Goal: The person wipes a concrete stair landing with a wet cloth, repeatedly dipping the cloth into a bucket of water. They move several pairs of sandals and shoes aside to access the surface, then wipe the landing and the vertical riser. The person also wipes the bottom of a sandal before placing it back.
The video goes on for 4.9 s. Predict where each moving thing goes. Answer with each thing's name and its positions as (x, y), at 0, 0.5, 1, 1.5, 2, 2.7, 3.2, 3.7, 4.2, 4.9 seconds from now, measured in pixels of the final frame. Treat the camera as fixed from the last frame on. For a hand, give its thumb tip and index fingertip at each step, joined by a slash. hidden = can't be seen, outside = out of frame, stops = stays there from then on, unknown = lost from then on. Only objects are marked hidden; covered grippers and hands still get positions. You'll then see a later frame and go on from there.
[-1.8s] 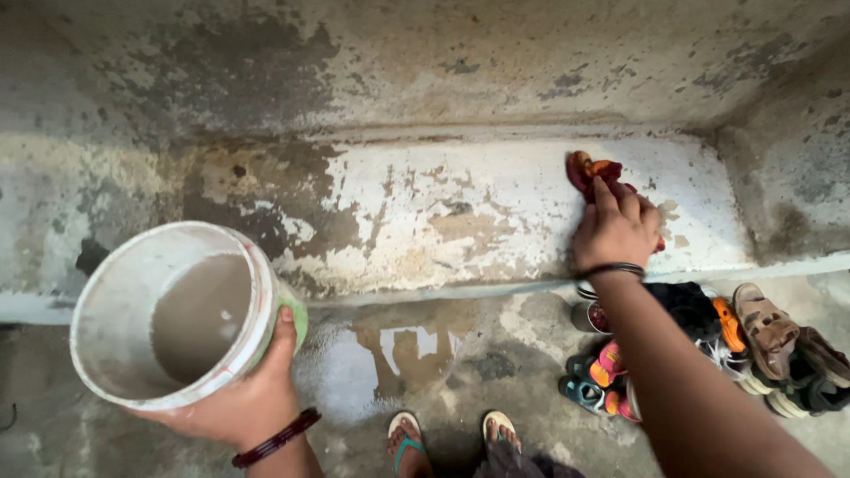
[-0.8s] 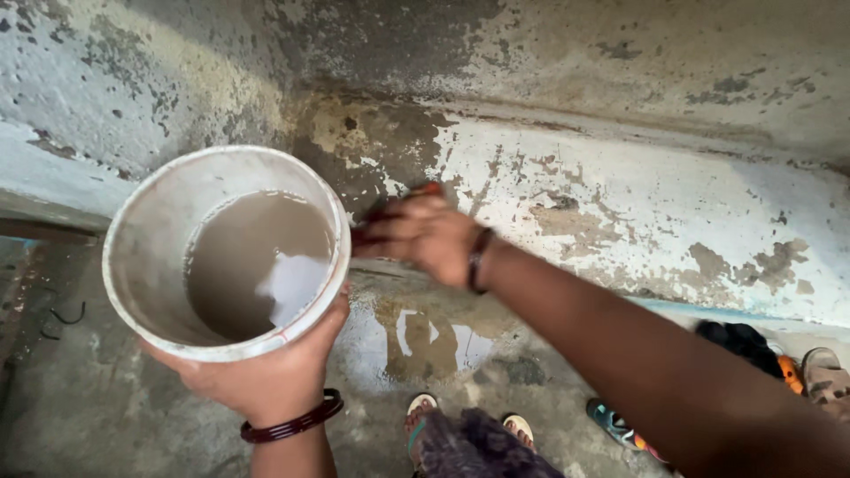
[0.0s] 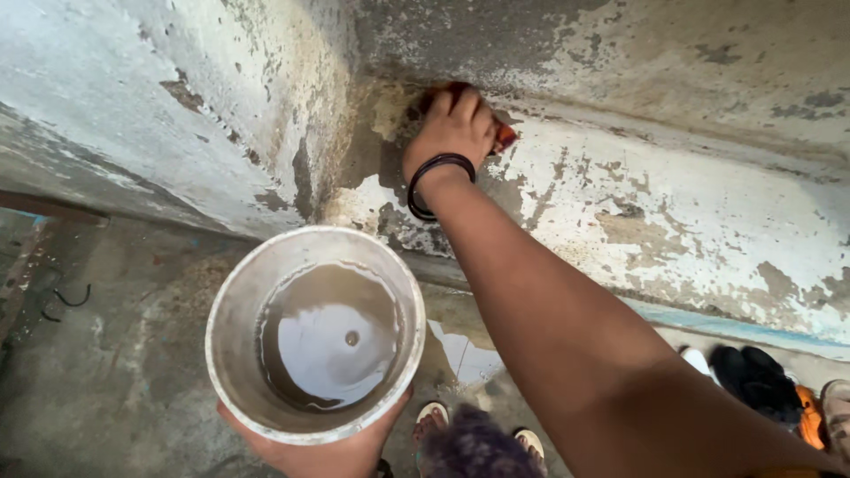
white plastic bucket with green label: (316, 335) (262, 345) (281, 312) (387, 258) (447, 209) (447, 211) (433, 222) (438, 212) (444, 210) (448, 215)
maroon and orange cloth: (462, 117) (354, 156) (375, 208) (513, 266) (717, 306) (565, 253) (812, 325) (740, 302) (563, 289) (753, 310)
left hand: (381, 341)/(211, 328) (365, 346)/(193, 340) (377, 338)/(209, 340) (461, 293)/(333, 285) (499, 255)/(397, 232) (495, 259)/(439, 219) (486, 261)/(413, 227) (497, 260)/(400, 226) (496, 257)/(402, 230) (499, 262)/(390, 245)
right hand: (425, 136)/(438, 92) (354, 201)/(319, 168) (362, 266)/(332, 249) (541, 301)/(499, 278) (741, 338)/(709, 301) (564, 296)/(560, 250) (808, 340)/(818, 300) (727, 317)/(736, 282) (571, 330)/(548, 288) (757, 327)/(750, 295)

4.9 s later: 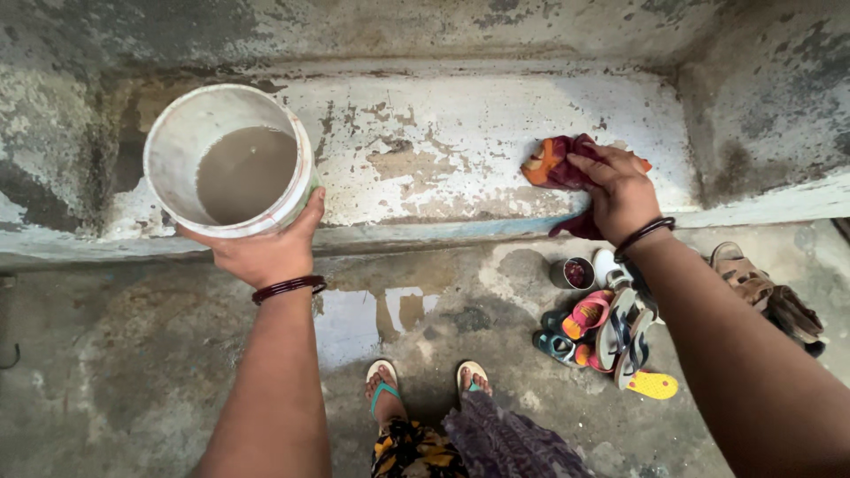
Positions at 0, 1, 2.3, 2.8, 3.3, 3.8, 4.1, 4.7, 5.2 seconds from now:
white plastic bucket with green label: (230, 162) (182, 186) (228, 144) (238, 141) (28, 43) hidden hidden hidden hidden
maroon and orange cloth: (574, 173) (622, 103) (523, 258) (625, 245) (776, 91) hidden hidden hidden hidden
left hand: (315, 196)/(172, 208) (284, 203)/(200, 195) (291, 180)/(185, 164) (306, 193)/(205, 188) (212, 177)/outside unknown
right hand: (583, 188)/(566, 159) (642, 95)/(638, 65) (541, 292)/(504, 271) (681, 185)/(616, 179) unknown

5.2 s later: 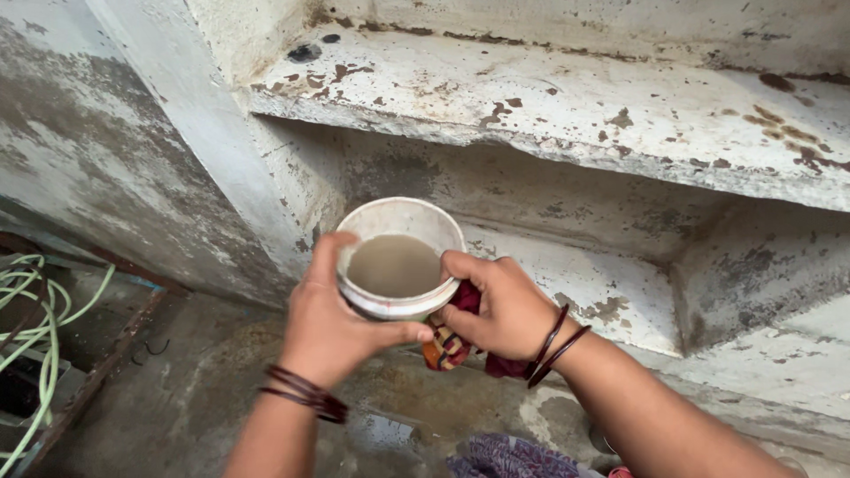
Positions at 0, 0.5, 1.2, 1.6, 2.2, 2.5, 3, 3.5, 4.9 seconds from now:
white plastic bucket with green label: (400, 259) (400, 302) (393, 332) (379, 326) (368, 375) (361, 404) (348, 408) (356, 408) (347, 437)
maroon and orange cloth: (467, 332) (477, 350) (387, 336) (376, 329) (366, 380) (359, 411) (349, 414) (360, 413) (347, 440)
left hand: (425, 329)/(347, 236) (365, 329)/(361, 310) (371, 352)/(367, 341) (360, 354)/(354, 349) (362, 403)/(353, 405) (358, 427)/(350, 432) (351, 416)/(346, 430) (361, 415)/(363, 418) (365, 418)/(385, 409)
right hand: (446, 311)/(445, 292) (465, 340)/(428, 294) (394, 337)/(399, 322) (398, 348)/(401, 335) (398, 384)/(389, 372) (388, 417)/(380, 405) (387, 427)/(374, 415) (395, 414)/(377, 400) (380, 430)/(370, 418)

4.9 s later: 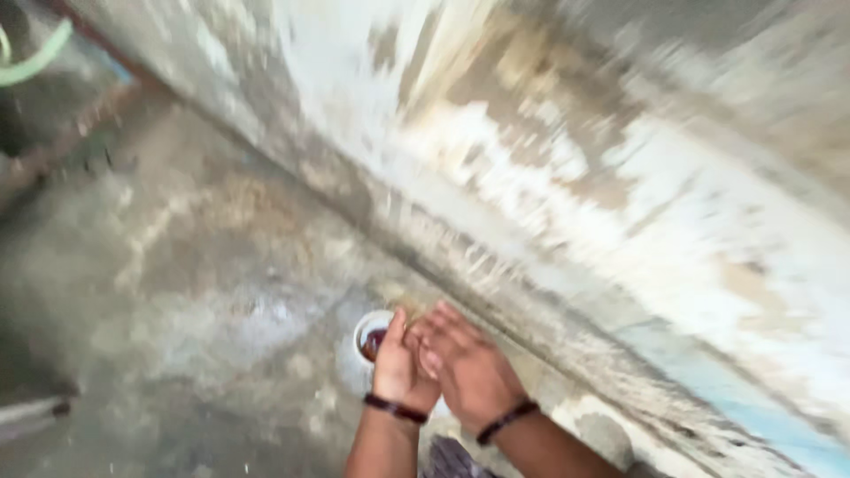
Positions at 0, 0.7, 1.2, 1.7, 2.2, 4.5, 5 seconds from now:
left hand: (399, 315)/(436, 319) outside unknown
right hand: (436, 357)/(424, 328) outside unknown

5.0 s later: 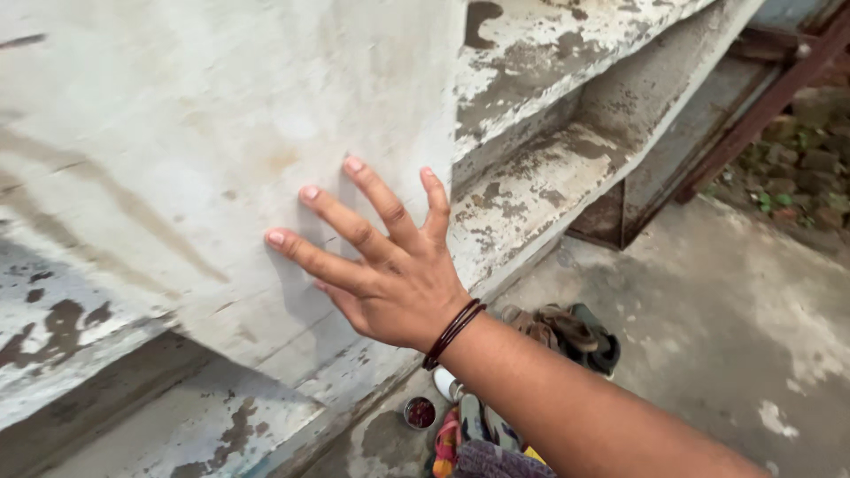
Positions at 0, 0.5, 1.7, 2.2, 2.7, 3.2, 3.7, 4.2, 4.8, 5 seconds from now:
right hand: (309, 275)/(271, 241) (448, 218)/(434, 125) unknown

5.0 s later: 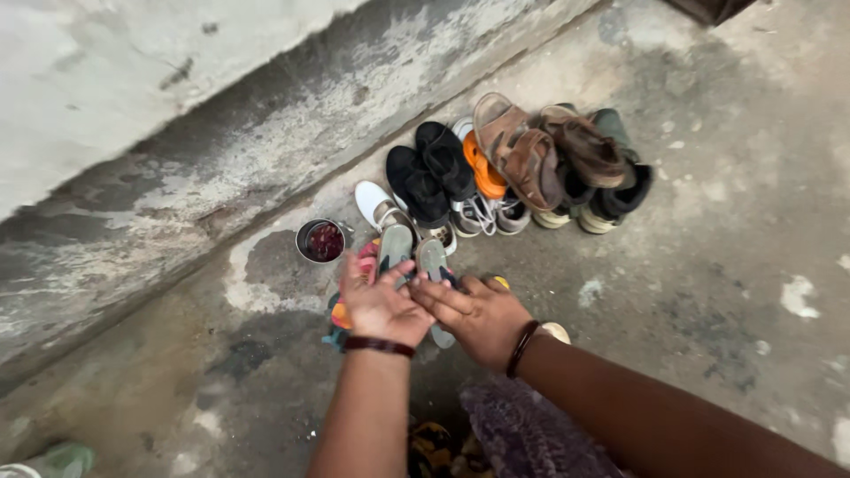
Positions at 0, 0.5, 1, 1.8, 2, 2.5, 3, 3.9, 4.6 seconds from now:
left hand: (349, 258)/(402, 271) (399, 177)/(400, 190) (359, 151)/(357, 159) (418, 182)/(417, 204) (411, 190)/(417, 209) (405, 224)/(426, 226) (396, 241)/(415, 250) (382, 241)/(381, 251) (353, 237)/(345, 254)
right hand: (449, 328)/(421, 299) (432, 229)/(428, 226) (397, 195)/(395, 195) (455, 260)/(434, 244) (456, 289)/(435, 259) (452, 345)/(443, 321) (446, 350)/(433, 330) (433, 303)/(423, 278) (447, 265)/(448, 263)

